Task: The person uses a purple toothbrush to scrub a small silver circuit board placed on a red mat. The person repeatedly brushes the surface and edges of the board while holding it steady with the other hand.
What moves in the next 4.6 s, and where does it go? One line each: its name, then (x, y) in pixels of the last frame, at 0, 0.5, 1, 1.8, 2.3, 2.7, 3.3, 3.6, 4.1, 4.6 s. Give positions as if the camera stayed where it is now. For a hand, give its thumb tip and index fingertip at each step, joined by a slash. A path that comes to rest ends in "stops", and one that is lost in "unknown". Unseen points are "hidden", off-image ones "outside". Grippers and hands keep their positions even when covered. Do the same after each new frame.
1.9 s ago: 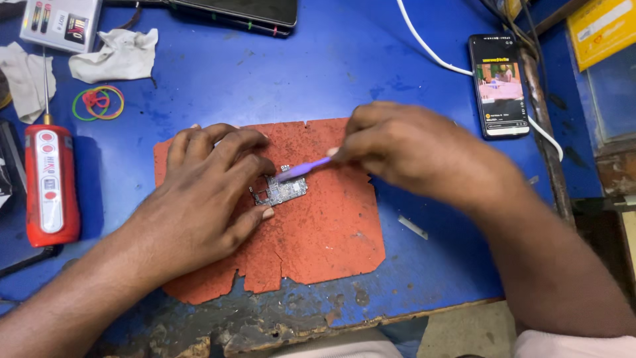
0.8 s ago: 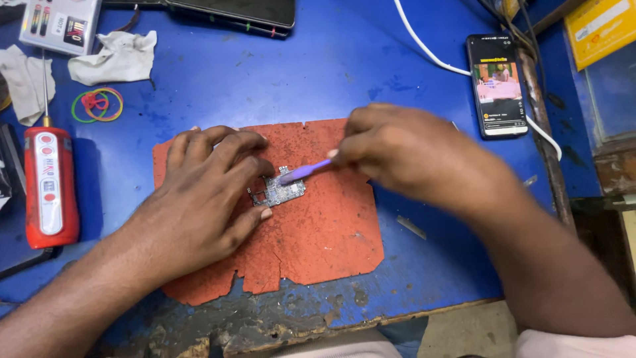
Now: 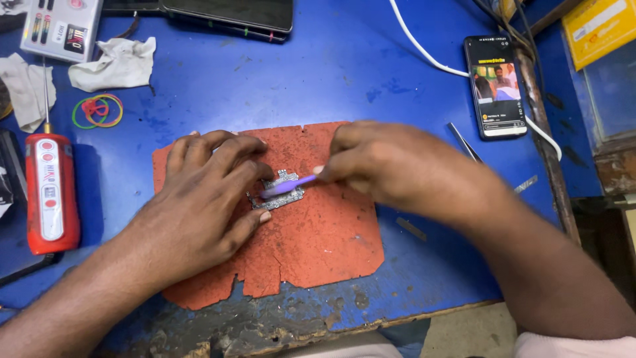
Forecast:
purple toothbrush: (306, 180) (321, 173) (309, 175) (324, 161) (307, 168) (317, 166) (299, 179) (296, 185) (335, 137) (315, 184)
small silver circuit board: (277, 193) (278, 193) (278, 193) (280, 193) (279, 193) (279, 192) (278, 192) (278, 191) (280, 206) (287, 222)
left hand: (266, 216)/(267, 171) (267, 220)/(267, 172) (266, 216)/(269, 171) (267, 220)/(260, 175) (267, 217)/(260, 172) (267, 219)/(260, 171) (263, 218)/(261, 170) (264, 216)/(262, 170) (251, 228)/(268, 185) (254, 238)/(281, 202)
right hand: (348, 183)/(328, 172) (354, 177)/(336, 172) (352, 179)/(324, 172) (357, 167)/(340, 161) (349, 168)/(330, 162) (348, 174)/(328, 168) (343, 179)/(316, 167) (340, 187)/(318, 176) (359, 130)/(350, 124) (333, 176)/(326, 174)

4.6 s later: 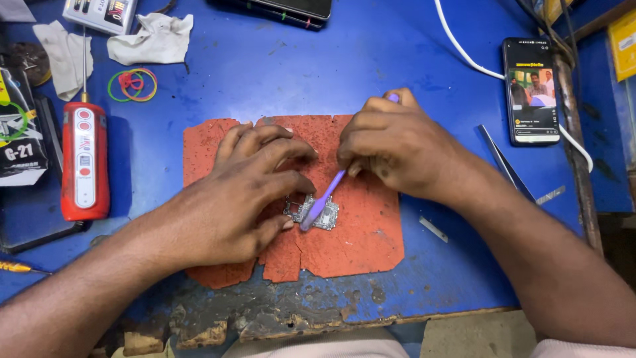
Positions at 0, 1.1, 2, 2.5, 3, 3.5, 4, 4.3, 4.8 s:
purple toothbrush: (340, 176) (349, 159) (340, 174) (359, 161) (355, 170) (346, 192) (366, 165) (368, 160) (361, 169)
right hand: (359, 170)/(353, 166) (360, 149)/(360, 154) (368, 163)/(364, 165) (373, 153)/(371, 155) (370, 169)/(373, 166) (374, 178)/(371, 176) (376, 164)/(378, 159) (375, 159)/(378, 156) (373, 168)/(375, 168)

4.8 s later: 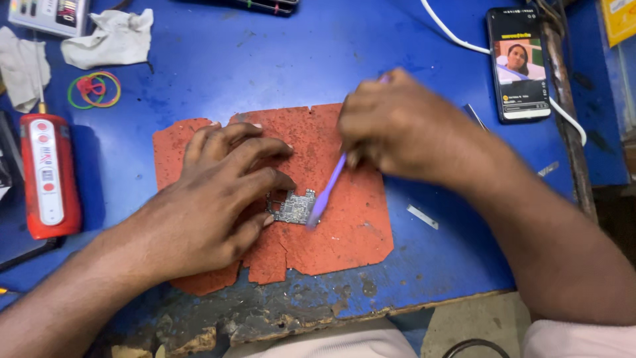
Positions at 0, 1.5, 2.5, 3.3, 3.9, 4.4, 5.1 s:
purple toothbrush: (341, 162) (332, 149) (327, 155) (332, 153) (335, 153) (324, 177) (341, 163)
right hand: (353, 160)/(355, 160) (345, 144)/(346, 148) (352, 145)/(343, 150) (360, 143)/(344, 151) (357, 152)/(347, 153) (358, 159)/(350, 164) (363, 162)/(353, 162)

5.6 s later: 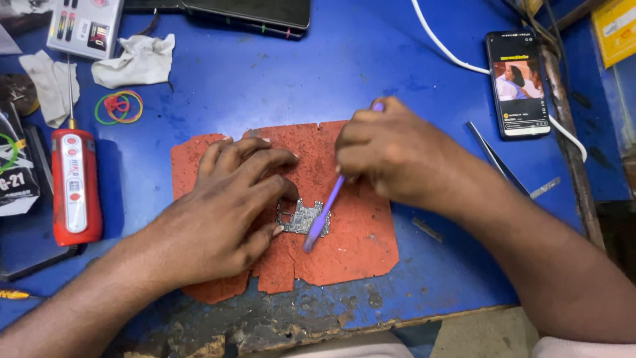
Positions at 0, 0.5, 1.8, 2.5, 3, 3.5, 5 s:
purple toothbrush: (340, 181) (354, 157) (326, 189) (341, 165) (338, 179) (344, 172) (272, 228)
small silver circuit board: (304, 218) (303, 218) (304, 218) (306, 216) (306, 216) (305, 217) (318, 218)
left hand: (268, 229)/(288, 193) (269, 229)/(288, 197) (270, 230)/(287, 196) (269, 231)/(290, 194) (271, 231)/(288, 194) (268, 231)/(284, 192) (306, 241)/(324, 180)
right hand: (370, 164)/(362, 169) (361, 154)/(359, 157) (362, 174)/(347, 175) (356, 165)/(350, 165) (366, 162)/(360, 168) (372, 158)/(359, 164) (306, 212)/(303, 189)

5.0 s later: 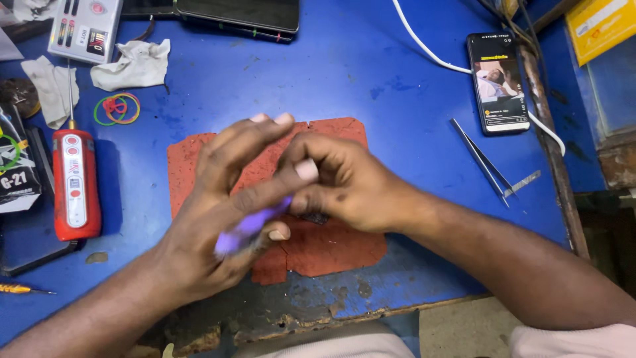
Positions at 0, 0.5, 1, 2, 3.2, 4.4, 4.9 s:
purple toothbrush: (263, 217) (261, 182) (246, 189) (245, 170) (249, 182) (237, 182) (254, 183)
left hand: (294, 227)/(309, 169) (227, 198)/(243, 185) (240, 205)/(258, 197) (242, 195)/(256, 184) (238, 201)/(256, 191) (237, 198)/(249, 189) (247, 197)/(262, 193)
right hand: (297, 203)/(293, 182) (344, 146)/(334, 135) (339, 146)/(329, 139) (348, 168)/(338, 155) (340, 178)/(313, 168) (330, 181)/(316, 168) (332, 178)/(316, 165)

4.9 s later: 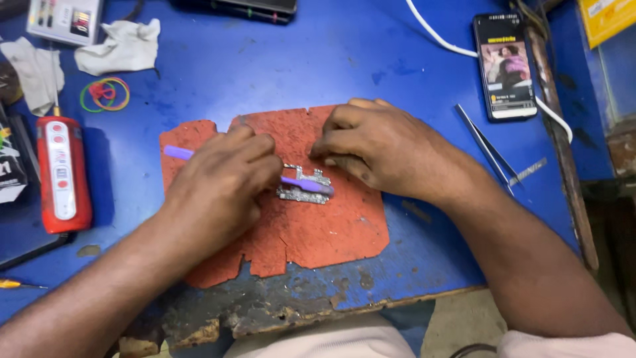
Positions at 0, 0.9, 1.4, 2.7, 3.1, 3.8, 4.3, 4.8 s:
purple toothbrush: (250, 171) (231, 175) (239, 174) (250, 168) (239, 166) (242, 171) (218, 165) (246, 175)
left hand: (243, 186)/(258, 182) (233, 195)/(246, 187) (232, 194)/(248, 182) (247, 187)/(259, 177) (245, 183)/(255, 174) (244, 188)/(260, 179) (229, 182)/(239, 174) (248, 186)/(262, 181)
right hand: (331, 165)/(315, 152) (334, 169)/(316, 158) (339, 174)/(312, 168) stops

